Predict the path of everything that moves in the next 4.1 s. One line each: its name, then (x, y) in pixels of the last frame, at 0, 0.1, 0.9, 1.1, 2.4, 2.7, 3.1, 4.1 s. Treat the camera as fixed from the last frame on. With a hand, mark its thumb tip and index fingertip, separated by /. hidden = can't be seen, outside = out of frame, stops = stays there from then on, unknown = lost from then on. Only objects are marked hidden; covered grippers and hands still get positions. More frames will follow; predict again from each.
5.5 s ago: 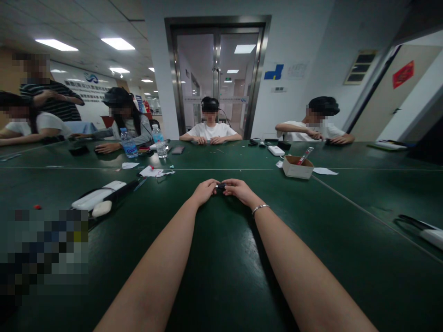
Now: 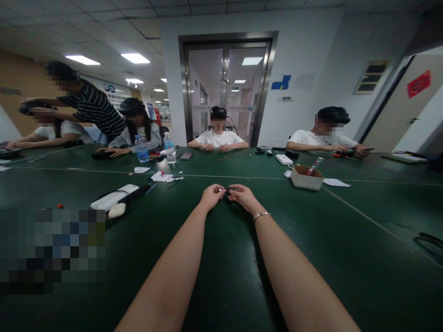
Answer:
left hand: (227, 191)/(226, 190) (227, 192)/(226, 189) (225, 188)/(225, 189) (225, 188)/(225, 190) (219, 184)/(223, 196) (217, 185)/(222, 196) (227, 188)/(227, 194) (227, 191)/(225, 194)

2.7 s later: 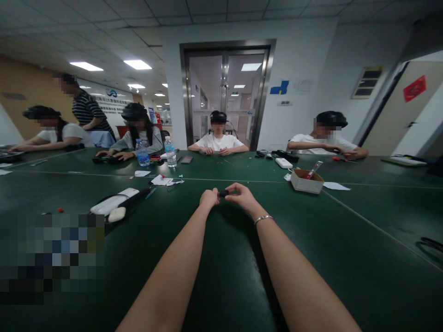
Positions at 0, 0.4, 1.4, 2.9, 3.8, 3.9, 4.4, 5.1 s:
left hand: (218, 189)/(222, 199) (227, 191)/(227, 198) (228, 194)/(226, 197) (229, 196)/(226, 196) (225, 191)/(226, 193) stops

